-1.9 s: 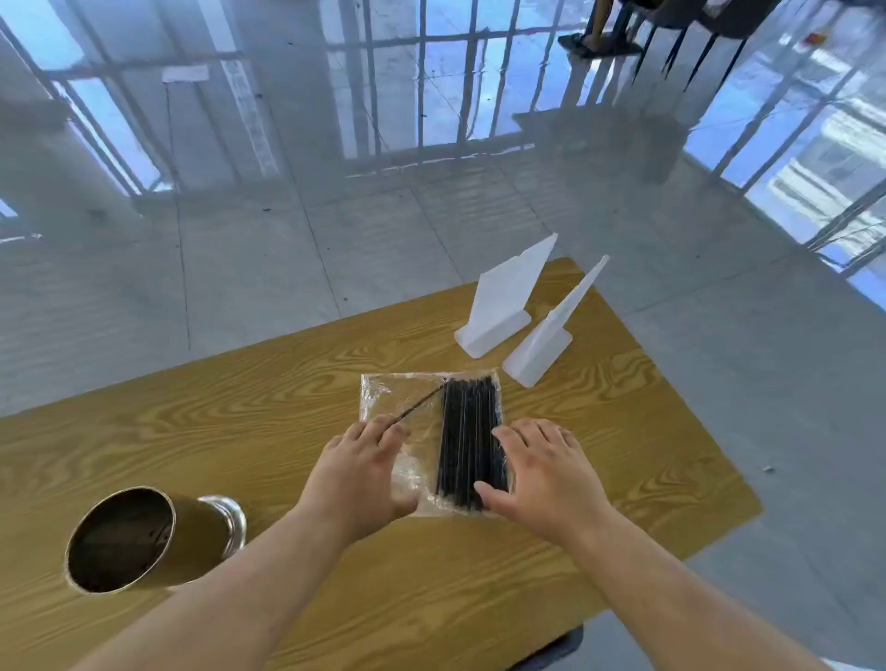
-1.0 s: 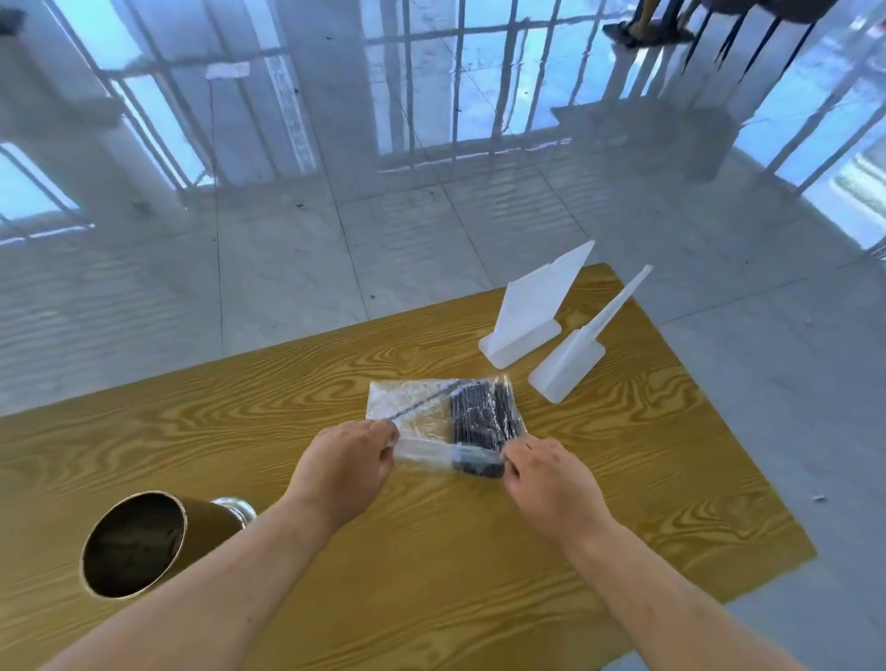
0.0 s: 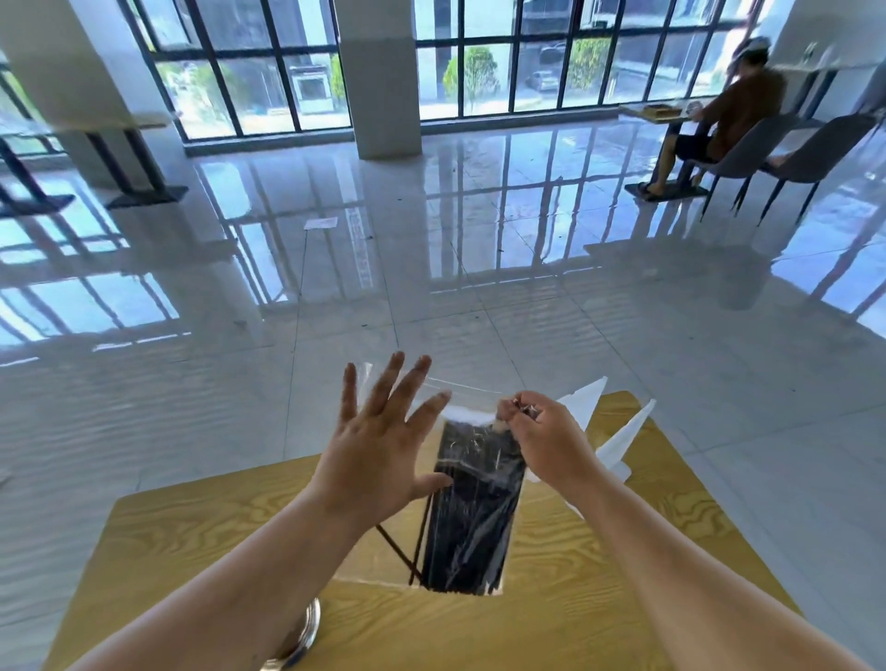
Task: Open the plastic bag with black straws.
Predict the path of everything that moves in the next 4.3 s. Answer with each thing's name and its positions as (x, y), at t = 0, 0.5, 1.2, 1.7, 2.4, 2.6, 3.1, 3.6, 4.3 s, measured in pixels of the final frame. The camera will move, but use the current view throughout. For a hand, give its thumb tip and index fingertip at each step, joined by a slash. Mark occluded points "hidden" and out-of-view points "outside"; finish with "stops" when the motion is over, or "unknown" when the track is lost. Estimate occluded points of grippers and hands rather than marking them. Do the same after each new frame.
clear plastic bag: (436, 491) (385, 475) (290, 489) (202, 464) (135, 417) (136, 398) (152, 391) (159, 416) (109, 414)
bundle of black straws: (472, 508) (401, 514) (324, 543) (217, 516) (158, 485) (150, 470) (188, 452) (244, 430) (212, 412)
left hand: (451, 479)/(440, 396) (364, 372)/(379, 376) (219, 378)/(171, 364) (155, 403)/(136, 412) (95, 364)/(64, 373) (78, 329)/(44, 348) (9, 287)/outside outside (75, 417)/(117, 397)
right hand: (505, 406)/(498, 423) (459, 383)/(447, 424) (349, 399)/(336, 416) (296, 382)/(282, 398) (204, 334)/(213, 351) (261, 341)/(295, 335) (309, 399)/(345, 415) (291, 366)/(282, 370) (266, 328)/(248, 331)

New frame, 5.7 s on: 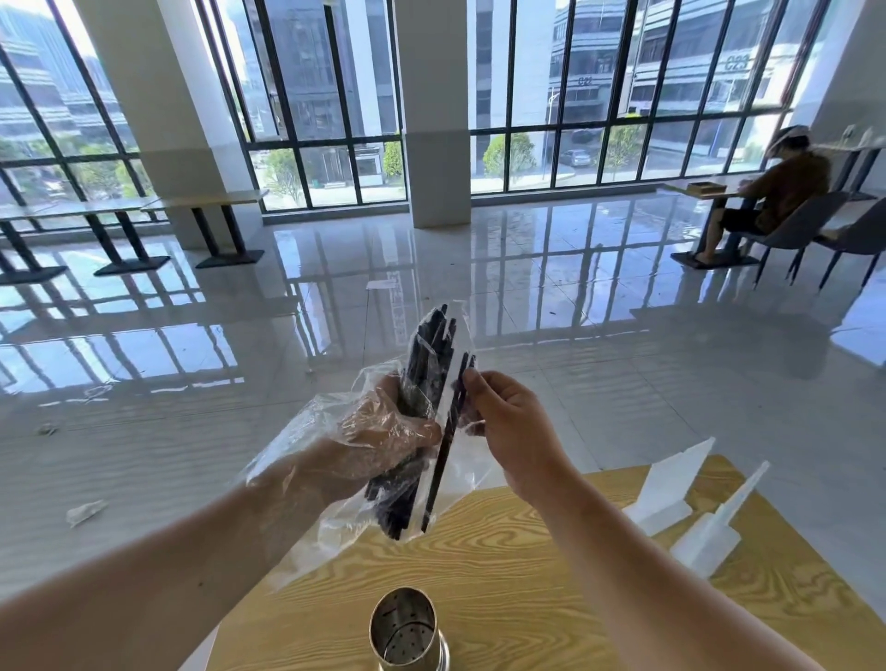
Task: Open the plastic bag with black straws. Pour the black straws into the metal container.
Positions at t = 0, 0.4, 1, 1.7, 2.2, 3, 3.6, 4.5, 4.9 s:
clear plastic bag: (385, 450) (372, 448) (387, 440) (365, 446) (370, 488) (383, 412) (398, 390) (429, 402) (484, 492)
bundle of black straws: (417, 422) (407, 430) (392, 443) (399, 435) (392, 446) (379, 464) (371, 436) (401, 449) (467, 538)
right hand: (466, 376)/(453, 393) (439, 400)/(429, 401) (499, 379)/(489, 387) (488, 372)/(479, 377) (481, 402)/(468, 394) (500, 341)/(492, 333) (507, 353)/(492, 337) (541, 427)/(535, 428) (590, 483)/(586, 480)

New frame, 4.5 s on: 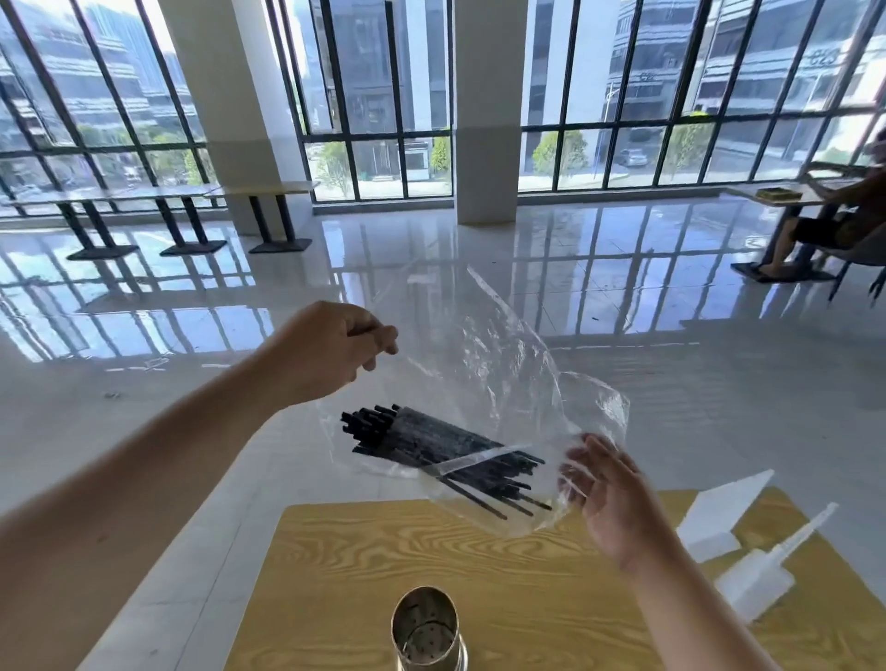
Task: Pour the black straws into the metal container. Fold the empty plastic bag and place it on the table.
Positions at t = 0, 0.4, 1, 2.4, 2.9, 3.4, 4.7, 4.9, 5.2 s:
clear plastic bag: (471, 408) (519, 504) (533, 562) (445, 521) (438, 508) (446, 514) (586, 482) (531, 466) (485, 469)
bundle of black straws: (438, 451) (498, 547) (531, 609) (455, 601) (428, 621) stops
left hand: (393, 327)/(391, 352) (417, 454)/(416, 461) (428, 539)/(427, 546) (395, 600)/(402, 603) (398, 595)/(401, 599) (397, 608)/(387, 636) (408, 489)/(452, 495) (488, 491)/(476, 479) (454, 466)/(448, 448)
right hand: (585, 443)/(578, 443) (634, 507)/(629, 504) (641, 547)/(633, 545) (458, 463)/(465, 471) (444, 442)/(450, 447) (453, 444)/(460, 451) (680, 470)/(679, 467) (618, 487)/(622, 485) (576, 533)/(580, 534)

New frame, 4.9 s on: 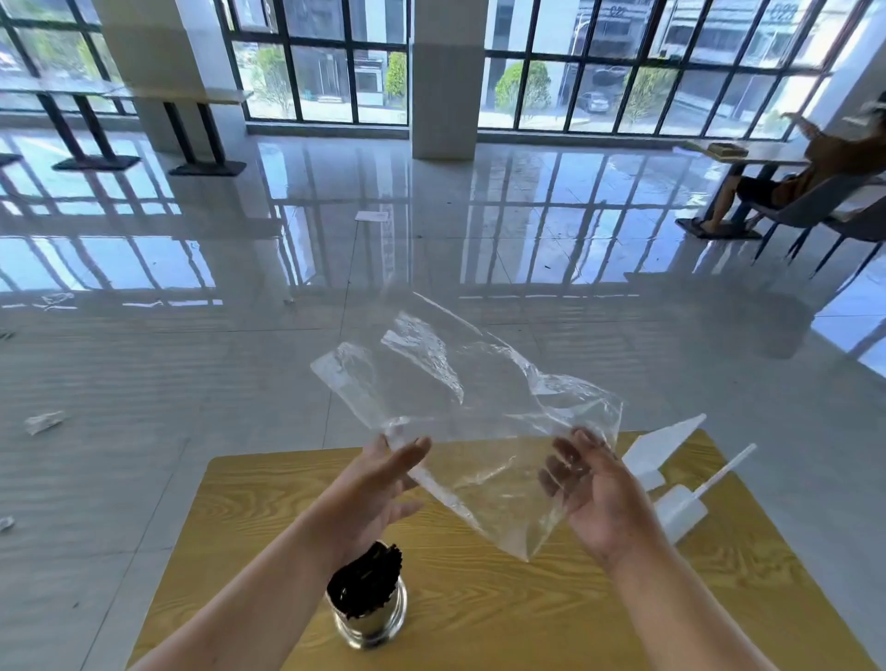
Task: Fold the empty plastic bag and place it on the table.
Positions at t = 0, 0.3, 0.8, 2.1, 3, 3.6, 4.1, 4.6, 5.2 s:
clear plastic bag: (478, 415) (428, 418) (459, 449) (432, 563) (600, 479) (559, 577) (565, 570) (557, 579) (559, 579)
left hand: (428, 444)/(418, 429) (393, 416)/(386, 396) (418, 419)/(418, 404) (367, 465)/(382, 452) (493, 486)/(509, 484) (498, 621)/(510, 580) (557, 584)/(547, 532) (551, 589)/(536, 543) (558, 579)/(540, 534)
right hand: (568, 436)/(572, 434) (522, 484)/(525, 482) (519, 432)/(515, 428) (551, 523)/(535, 501) (677, 522)/(681, 525) (628, 632)/(609, 610) (557, 566)/(562, 523) (555, 576)/(558, 534) (556, 571)/(559, 532)

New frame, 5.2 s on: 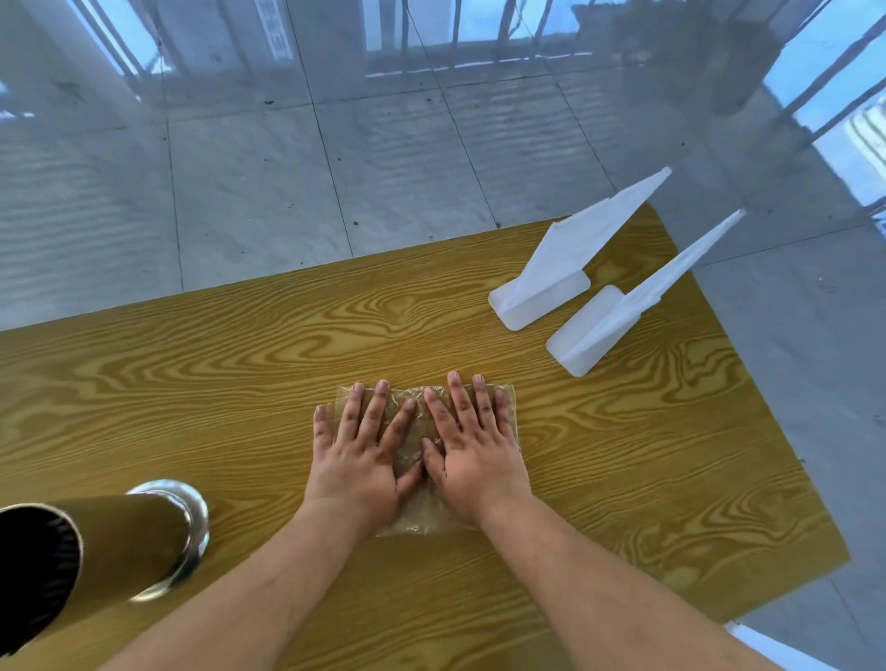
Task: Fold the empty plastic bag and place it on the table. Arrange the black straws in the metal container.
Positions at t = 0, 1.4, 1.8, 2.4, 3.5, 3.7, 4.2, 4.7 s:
clear plastic bag: (424, 457) (397, 500) stops
bundle of black straws: (30, 574) (9, 580) (11, 573) outside outside outside (24, 570) outside
left hand: (425, 453)/(404, 393) outside outside outside outside outside outside/(0, 516) outside
right hand: (427, 438)/(433, 384) outside/(11, 554) outside outside outside outside outside outside

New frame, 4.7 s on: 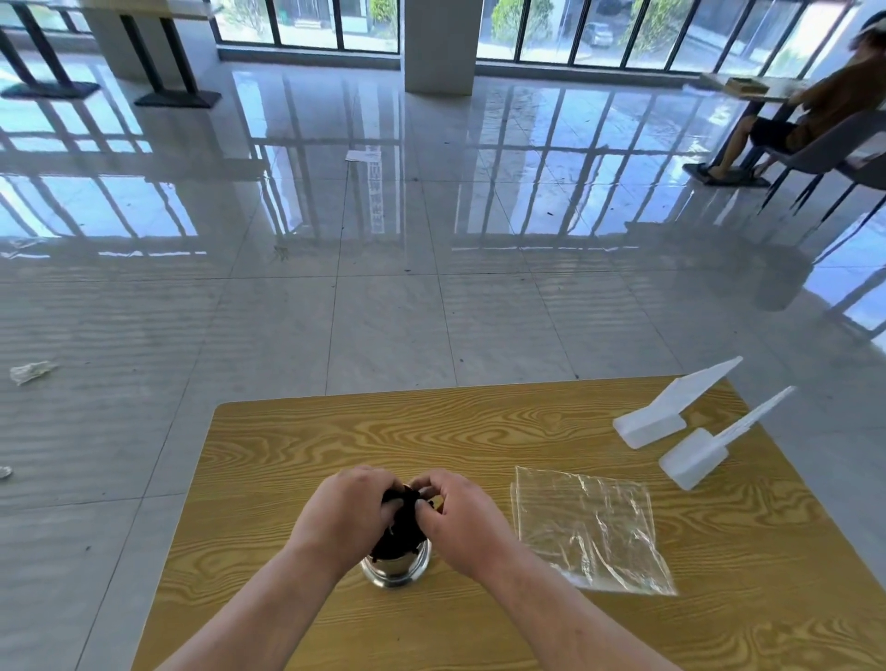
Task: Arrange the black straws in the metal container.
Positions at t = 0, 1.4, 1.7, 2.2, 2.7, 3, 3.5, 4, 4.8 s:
bundle of black straws: (400, 519) (428, 429) (408, 491) (397, 522) (399, 520) (398, 521) (388, 516) (382, 419) (397, 507)
left hand: (398, 495)/(402, 495) (365, 449)/(369, 439) (356, 509)/(353, 494) (408, 558)/(391, 486) (391, 509)/(395, 509) (386, 499)/(389, 501) (371, 455)/(369, 453) (328, 412)/(322, 408) (361, 487)/(357, 480)
right hand: (416, 499)/(404, 490) (446, 400)/(429, 411) (415, 443)/(422, 471) (407, 502)/(409, 484) (410, 507)/(406, 499) (417, 499)/(412, 498) (434, 491)/(427, 496) (436, 485)/(423, 475) (401, 451)/(406, 476)

